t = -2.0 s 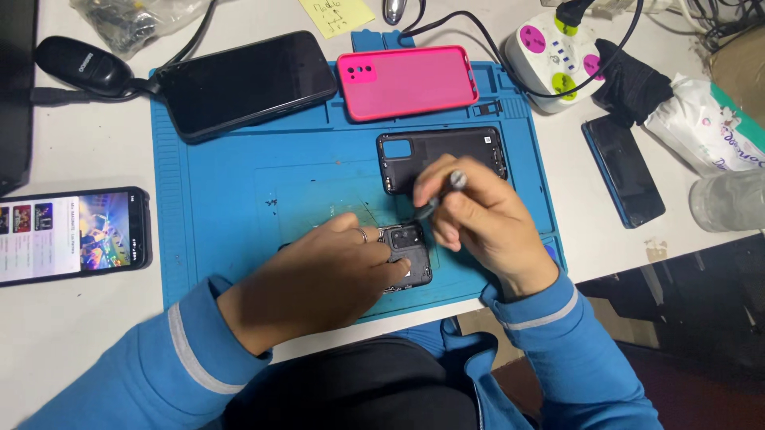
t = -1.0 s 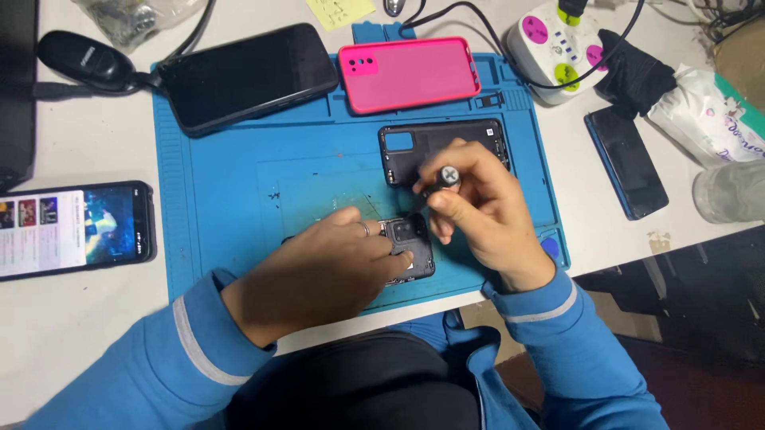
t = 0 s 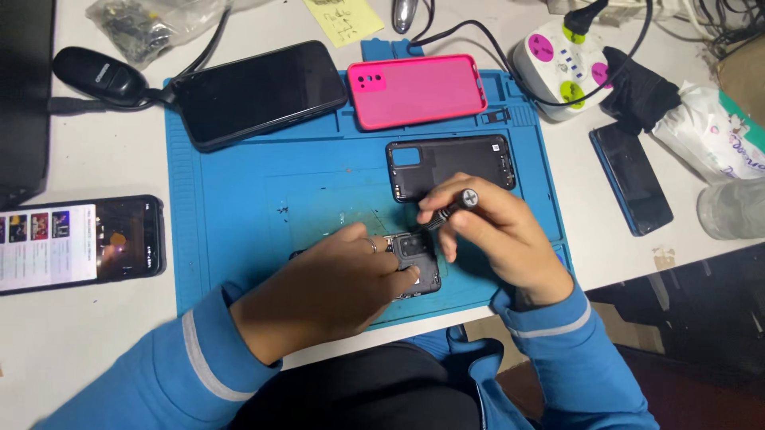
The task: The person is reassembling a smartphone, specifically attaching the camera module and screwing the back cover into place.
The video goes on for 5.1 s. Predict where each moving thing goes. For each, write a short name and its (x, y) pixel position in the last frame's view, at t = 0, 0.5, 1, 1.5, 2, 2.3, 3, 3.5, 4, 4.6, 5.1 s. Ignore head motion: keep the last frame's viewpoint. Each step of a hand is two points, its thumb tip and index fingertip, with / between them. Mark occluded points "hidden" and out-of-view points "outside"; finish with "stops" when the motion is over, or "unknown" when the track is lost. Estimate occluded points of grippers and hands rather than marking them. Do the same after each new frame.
black precision screwdriver with silver cap: (446, 213) (454, 211) (549, 221) (536, 232) (535, 231) (513, 238) (505, 239) stops
left hand: (386, 279)/(401, 283) (383, 284)/(390, 290) (290, 211)/(304, 202) (279, 215)/(273, 224) (279, 212)/(274, 229) (402, 223)/(404, 233) (439, 229)/(439, 240) (425, 230)/(430, 238) (427, 231)/(431, 239) (430, 233)/(433, 239) (422, 239)/(431, 236)
right hand: (457, 211)/(431, 213) (436, 221)/(444, 211) (551, 218)/(553, 210) (541, 223)/(542, 220) (541, 224)/(538, 220) (514, 231)/(517, 224) (488, 239)/(496, 232) stops

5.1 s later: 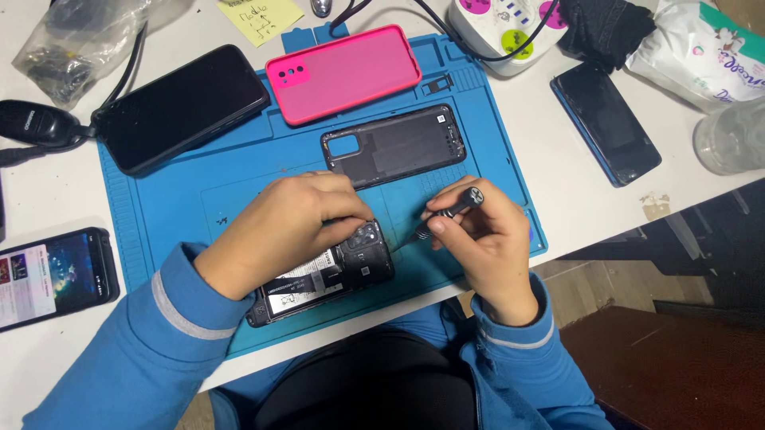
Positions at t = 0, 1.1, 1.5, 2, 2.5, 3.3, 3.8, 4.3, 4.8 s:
black precision screwdriver with silver cap: (445, 216) (443, 216) (432, 193) (407, 186) (409, 186) (397, 191) (393, 195) (384, 202) (398, 196)
left hand: (362, 228)/(371, 224) (358, 228)/(369, 223) (335, 282)/(353, 276) (345, 306)/(353, 283) (345, 306)/(352, 287) (344, 305)/(351, 284) (335, 309)/(353, 289) (338, 309)/(352, 288) (340, 305)/(351, 293)
right hand: (430, 218)/(434, 207) (430, 220)/(434, 207) (429, 195)/(423, 184) (399, 189)/(399, 179) (401, 189)/(403, 179) (386, 199)/(389, 184) (387, 201)/(408, 182) (393, 196)/(379, 190) (389, 200)/(411, 195)

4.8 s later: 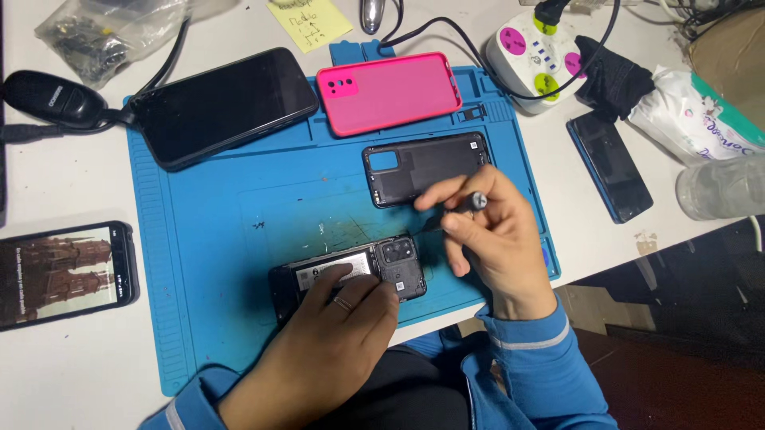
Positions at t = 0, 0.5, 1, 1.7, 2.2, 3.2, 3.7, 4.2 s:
black precision screwdriver with silver cap: (453, 215) (448, 217) (447, 219) (456, 217) (451, 211) (445, 216) (454, 209) (510, 206)
left hand: (385, 316)/(392, 305) (389, 317)/(394, 299) (380, 321)/(392, 302) (383, 319)/(390, 303) (385, 312)/(389, 302) (384, 315)/(387, 307) (382, 321)/(392, 304) (218, 351)/(229, 315)
right hand: (445, 218)/(465, 215) (446, 226)/(454, 216) (460, 217)/(443, 203) (446, 223)/(460, 211) (428, 222)/(455, 214) (433, 228)/(444, 205) (434, 221)/(452, 213) (513, 197)/(523, 199)

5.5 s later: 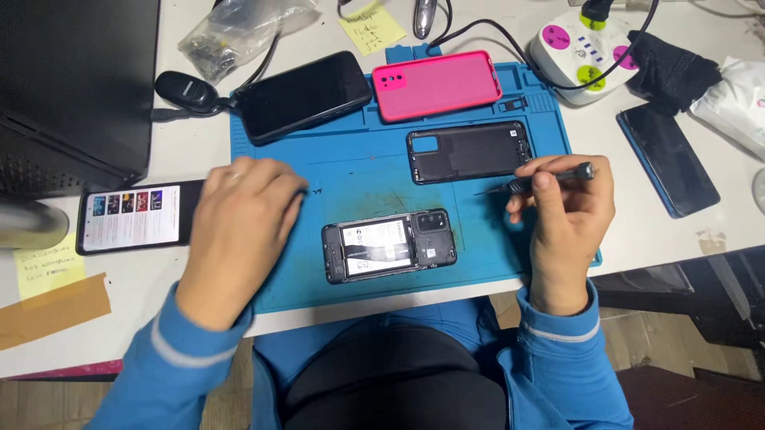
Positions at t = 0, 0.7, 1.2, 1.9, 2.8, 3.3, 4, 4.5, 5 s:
left hand: (298, 196)/(299, 187) (312, 197)/(306, 196) (303, 187)/(306, 182) (309, 189)/(305, 186) (449, 226)/(452, 230) (449, 231)/(447, 234) (452, 223)/(449, 227) (443, 234)/(441, 232) (451, 229)/(444, 233)

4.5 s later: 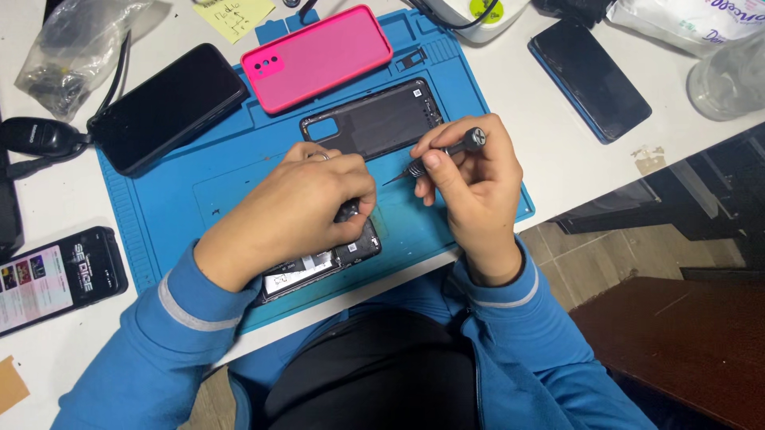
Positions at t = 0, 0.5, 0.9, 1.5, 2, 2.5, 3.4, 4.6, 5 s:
black precision screwdriver with silver cap: (438, 156) (438, 157) (438, 157) (439, 157) (438, 157) (400, 175) (388, 180) (364, 187) (361, 188)
left hand: (361, 223)/(355, 223) (367, 217)/(359, 223) (363, 217)/(354, 226) (365, 212)/(352, 222) (358, 218)/(360, 219) (351, 282)/(362, 244) (343, 275)/(357, 252) (340, 282)/(358, 253) (337, 280)/(358, 253)
right hand: (428, 149)/(443, 146) (430, 149)/(444, 146) (431, 150)/(445, 147) (431, 150)/(445, 147) (430, 150)/(444, 147) (388, 181)/(396, 167) (376, 185)/(381, 174) (363, 186)/(363, 162) (364, 181)/(352, 161)

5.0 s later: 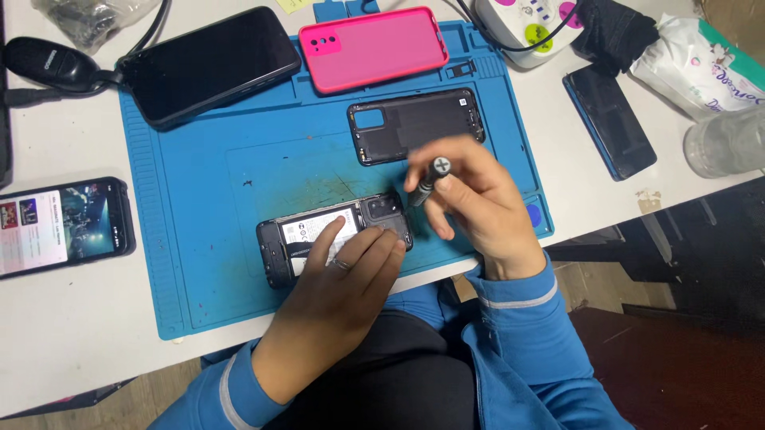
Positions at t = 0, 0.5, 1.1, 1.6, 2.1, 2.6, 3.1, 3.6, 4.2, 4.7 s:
left hand: (375, 273)/(401, 248) (381, 274)/(402, 247) (381, 271)/(403, 247) (377, 269)/(404, 245) (391, 285)/(403, 247) (391, 286)/(398, 247) (385, 282)/(396, 248) (379, 274)/(396, 250) (367, 276)/(395, 249) (368, 276)/(395, 251)
right hand: (435, 178)/(419, 157) (443, 179)/(432, 177) (433, 194)/(452, 184) (437, 180)/(421, 164) (432, 187)/(421, 176) (432, 188)/(423, 173) (432, 200)/(433, 194) (438, 193)/(426, 191) (419, 192)/(425, 182) (441, 188)/(431, 183)

